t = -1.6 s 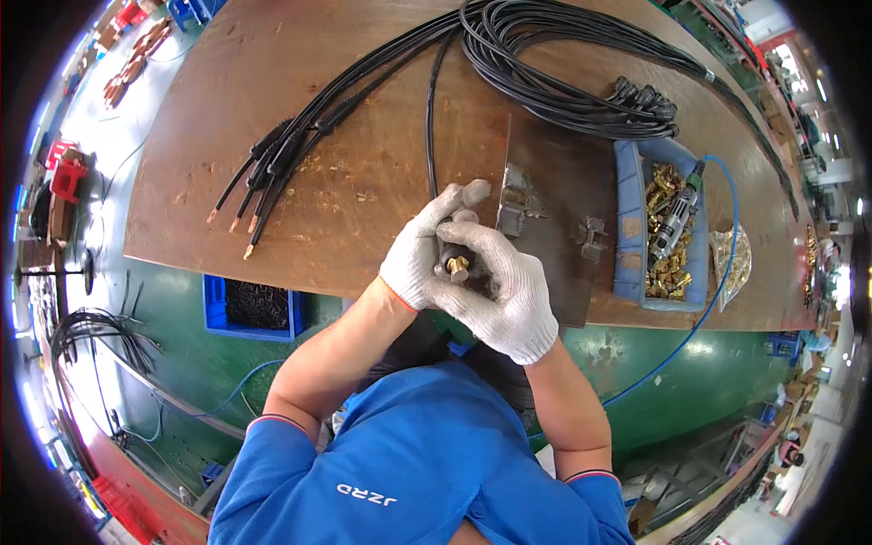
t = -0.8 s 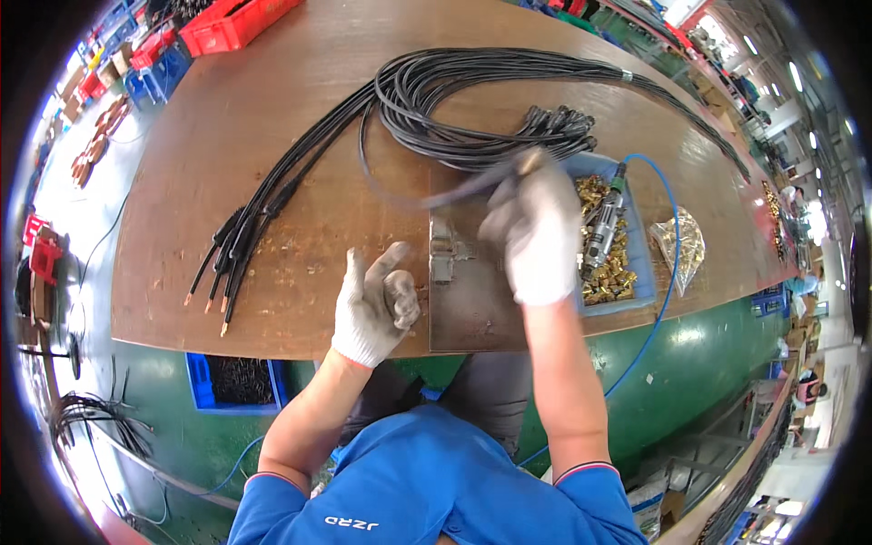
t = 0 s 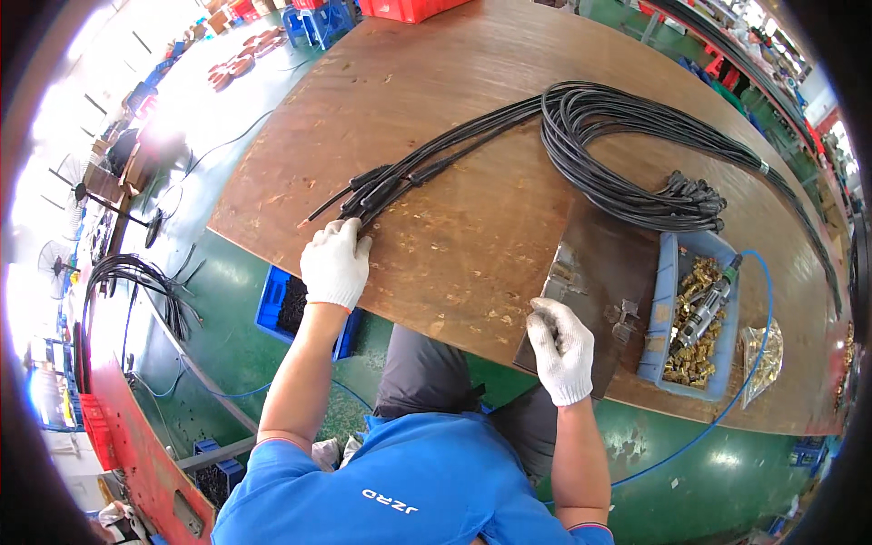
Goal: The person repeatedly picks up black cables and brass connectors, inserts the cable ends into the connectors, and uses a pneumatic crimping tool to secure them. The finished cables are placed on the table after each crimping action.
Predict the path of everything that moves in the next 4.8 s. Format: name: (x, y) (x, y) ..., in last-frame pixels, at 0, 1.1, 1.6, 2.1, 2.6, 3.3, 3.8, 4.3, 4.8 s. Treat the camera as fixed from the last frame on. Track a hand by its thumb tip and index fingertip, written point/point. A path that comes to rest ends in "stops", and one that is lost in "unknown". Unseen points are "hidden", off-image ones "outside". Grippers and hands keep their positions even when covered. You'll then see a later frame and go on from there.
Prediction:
black cable with plug sleeve: (381, 202) (493, 200) (492, 190) (480, 180) (469, 183) (471, 184) (470, 184) (469, 185) (462, 184)
brass connector: hidden hidden hidden hidden hidden (600, 275) (583, 276) (582, 279) (563, 275)
left hand: (365, 239)/(355, 223) (497, 309)/(507, 293) (517, 286)/(527, 278) (528, 279)/(545, 270) (524, 273)/(561, 262) (529, 268)/(568, 254) (529, 267)/(569, 253) (529, 272)/(566, 260) (535, 272)/(551, 262)
right hand: (533, 321)/(536, 305) (599, 307)/(589, 294) (549, 322)/(566, 323) (638, 293)/(634, 291) (689, 271)/(688, 272) (618, 282)/(609, 264) (599, 276)/(583, 265) (597, 277)/(582, 269) (573, 278)/(571, 276)

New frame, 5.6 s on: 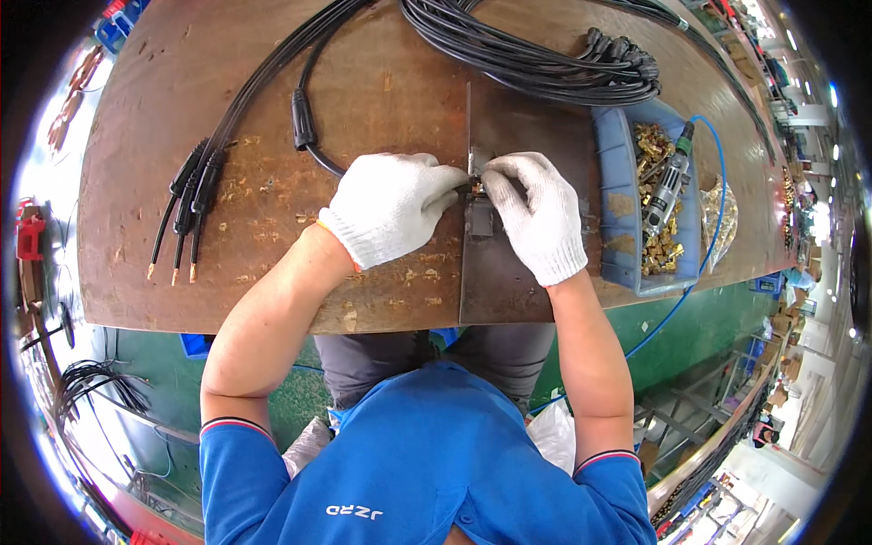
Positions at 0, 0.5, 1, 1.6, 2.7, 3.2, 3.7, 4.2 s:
pneumatic tool with blue hose: (669, 181) (669, 181) (670, 174) (674, 174) (585, 131) (589, 144) (634, 146) (698, 180)
right hand: (490, 178)/(494, 169) (498, 182)/(502, 173) (650, 176)/(686, 155) (722, 140)/(706, 108) (486, 160)/(521, 119) (543, 128)/(521, 103) (551, 129)/(563, 88) (697, 146)/(694, 156)

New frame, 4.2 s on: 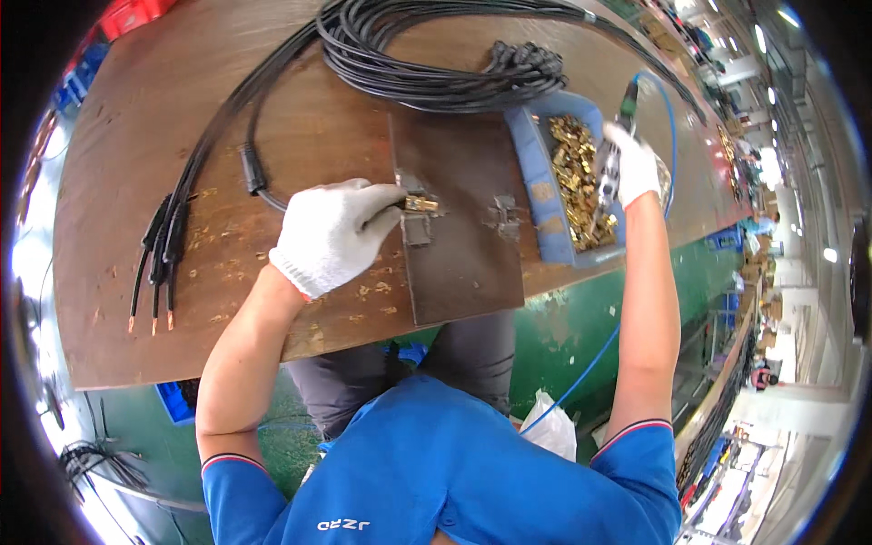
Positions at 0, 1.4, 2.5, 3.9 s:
black cable with plug sleeve: (252, 168) (277, 134) (378, 217) (393, 107)
brass connector: (421, 204) (466, 175) (446, 225) (433, 139)
pneumatic tool with blue hose: (614, 153) (600, 168) stops
left hand: (390, 214)/(397, 196) (341, 187)/(369, 152) (387, 254)/(387, 196) (383, 22)/(435, 58)
right hand: (607, 123)/(607, 133) (478, 162)/(461, 163) (457, 237)/(463, 216) (463, 99)/(437, 110)

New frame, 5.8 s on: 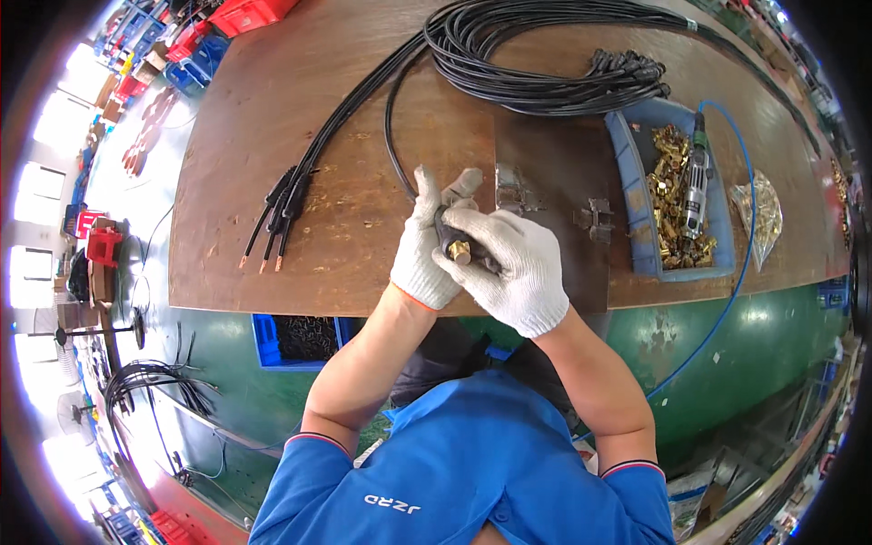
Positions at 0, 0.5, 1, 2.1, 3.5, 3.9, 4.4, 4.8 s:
black cable with plug sleeve: hidden hidden (294, 213) (408, 168) (387, 159) stops
brass connector: hidden hidden hidden hidden hidden (683, 149) (563, 184) (534, 182)
left hand: (407, 172)/(472, 178) (403, 195)/(448, 191) (294, 245)/(280, 238) (423, 239)/(437, 208) (472, 199)/(496, 180) (471, 198)/(500, 182) (473, 194)/(499, 174) (475, 189)/(497, 165)
right hand: (444, 260)/(451, 218) (596, 114)/(597, 96) (504, 241)/(503, 223) (447, 266)/(453, 248) (678, 165)/(675, 151) (680, 152)/(681, 140) (580, 184)/(567, 166) (553, 181)/(538, 170)

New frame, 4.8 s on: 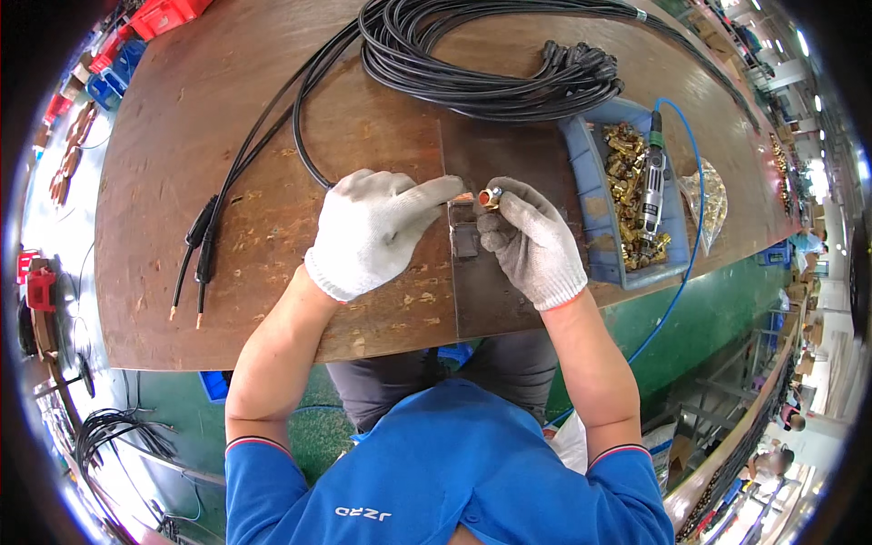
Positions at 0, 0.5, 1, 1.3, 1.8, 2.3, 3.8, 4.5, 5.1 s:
black cable with plug sleeve: (327, 184) (327, 184) (326, 186) (327, 186) (328, 189) (332, 191) (345, 189) stops
brass connector: (489, 199) (484, 197) (480, 198) (482, 198) (477, 200) (458, 209) (468, 210) stops
pneumatic tool with blue hose: (654, 177) (654, 177) (654, 177) (654, 177) (654, 177) (654, 177) (655, 166) (603, 163) (559, 150)
left hand: (425, 213)/(450, 185) (424, 215)/(453, 185) (419, 215)/(453, 185) (421, 216)/(454, 187) (424, 219)/(451, 193) (431, 219)/(433, 207) stops
right hand: (512, 198)/(493, 185) (504, 198)/(485, 186) (504, 199)/(487, 190) (503, 199)/(488, 190) (494, 202)/(481, 191) (473, 214)/(470, 198) (642, 181)/(668, 152) (616, 123)/(613, 107) (480, 186)/(495, 137)

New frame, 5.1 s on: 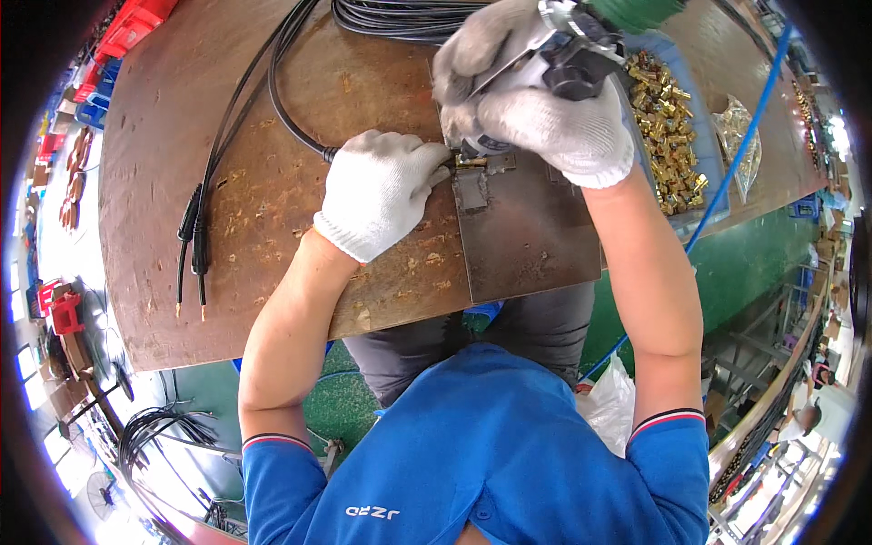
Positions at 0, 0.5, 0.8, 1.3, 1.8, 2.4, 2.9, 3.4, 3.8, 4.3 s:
black cable with plug sleeve: (328, 153) (329, 151) (330, 153) (327, 151) (313, 153) (317, 153) (369, 139) (379, 147) (394, 159) (404, 157)
brass connector: (470, 159) (468, 161) (467, 162) (468, 159) (465, 154) (457, 154) (503, 126) (460, 148) (450, 158) (452, 155)
pneumatic tool with blue hose: (565, 65) (520, 60) (527, 71) (609, 69) (686, 92) (682, 116) stops
left hand: (433, 172)/(437, 157) (435, 172)/(439, 155) (433, 174)/(441, 157) (431, 171)/(435, 153) (431, 165)/(437, 149) (432, 173)/(436, 149) (395, 162)/(394, 89) (388, 173)/(391, 118) (407, 181)/(411, 126) (398, 182)/(415, 128)
right hand: (470, 121)/(479, 58) (439, 138)/(437, 97) (433, 118)/(446, 90) outside (669, 72)/(678, 79) (467, 152)/(459, 142) (513, 112)/(497, 113) (475, 164)/(474, 135) (464, 173)/(468, 152) (469, 148)/(462, 131)

